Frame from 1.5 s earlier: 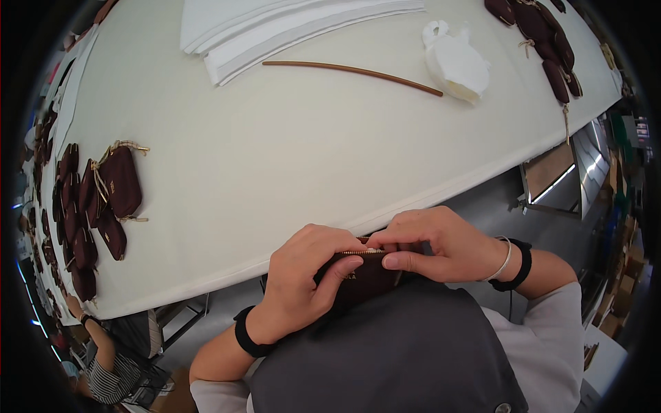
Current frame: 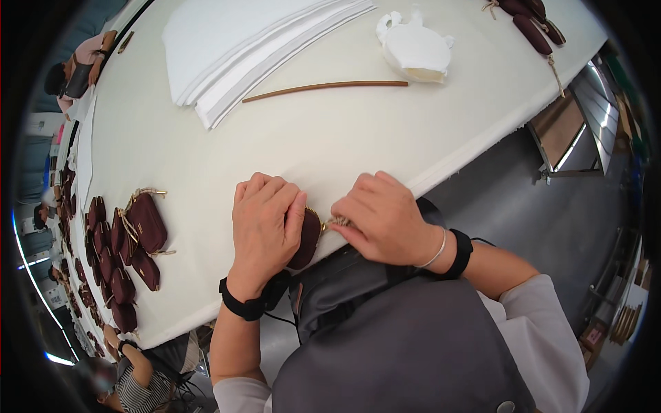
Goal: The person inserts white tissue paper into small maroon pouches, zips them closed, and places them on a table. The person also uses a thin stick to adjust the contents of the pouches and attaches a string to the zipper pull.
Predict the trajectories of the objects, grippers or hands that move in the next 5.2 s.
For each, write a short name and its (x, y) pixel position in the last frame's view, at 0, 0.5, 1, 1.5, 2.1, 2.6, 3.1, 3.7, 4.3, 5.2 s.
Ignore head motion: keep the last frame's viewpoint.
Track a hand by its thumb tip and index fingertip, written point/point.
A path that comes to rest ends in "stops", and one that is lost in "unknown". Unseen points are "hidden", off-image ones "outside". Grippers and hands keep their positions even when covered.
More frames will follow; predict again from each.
maroon zip pouch with cord pull: (302, 237) (303, 266) (309, 275) (297, 273) (291, 269) (293, 279) (314, 308) (336, 310) (353, 311) (267, 206)
white tissue paper stuffing: hidden hidden hidden hidden hidden (289, 252) (312, 288) (349, 296) (364, 298) hidden
left hand: (303, 195)/(295, 203) (301, 241)/(298, 233) (301, 243)/(295, 245) (280, 255)/(277, 246) (289, 254)/(267, 228) (293, 275)/(281, 247) (346, 311)/(316, 274) (369, 325)/(347, 299) (390, 330)/(358, 267) (211, 204)/(228, 186)
right hand: (338, 228)/(344, 217) (342, 245)/(338, 241) (328, 242)/(323, 236) (324, 244)/(316, 241) (296, 236)/(287, 229) (323, 269)/(310, 259) (345, 274)/(323, 266) (384, 288)/(368, 277) (392, 283)/(375, 279) outside

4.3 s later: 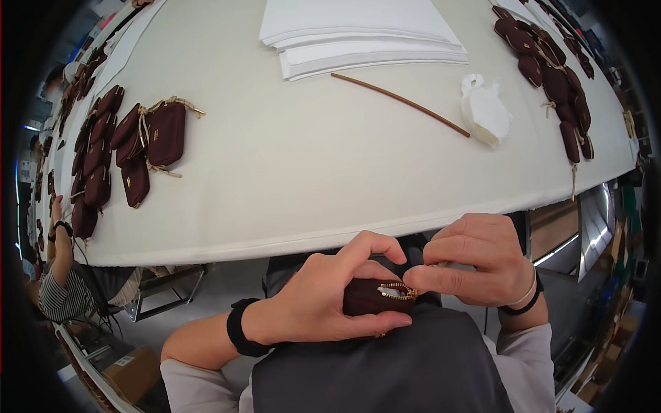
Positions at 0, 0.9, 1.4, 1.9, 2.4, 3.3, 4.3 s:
maroon zip pouch with cord pull: (376, 300) (310, 177) (343, 171) (343, 173) (329, 161) (315, 171) (331, 161)
white cloth-wrapped block: (485, 114) (485, 114) (485, 114) (485, 114) (477, 104) (320, 118) (334, 111)
left hand: (399, 330)/(397, 260) (255, 146)/(277, 139) (287, 171)/(273, 140) (326, 194)/(292, 139) (299, 197)/(316, 172) (303, 212)/(304, 206) (314, 221)/(309, 212)
right hand: (422, 284)/(416, 273) outside unknown

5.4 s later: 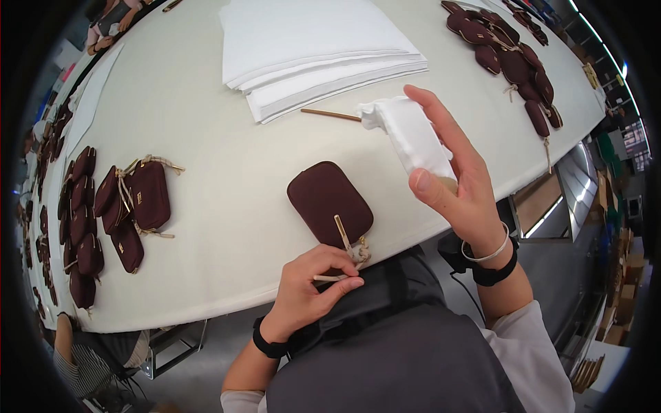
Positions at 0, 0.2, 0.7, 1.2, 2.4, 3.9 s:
white cloth-wrapped block: (413, 139) (407, 136) (347, 160) (283, 183) (446, 139) (468, 143)
left hand: (359, 281)/(352, 274) (366, 296)/(366, 283) (347, 299)/(346, 291) (349, 299)/(345, 292) (293, 223)/(266, 189) (318, 244)/(326, 201)
right hand: (404, 180)/(414, 93) (393, 202)/(412, 85) (350, 222)/(345, 132) (314, 225)/(276, 162) (430, 170)/(433, 116) (346, 255)/(319, 232)

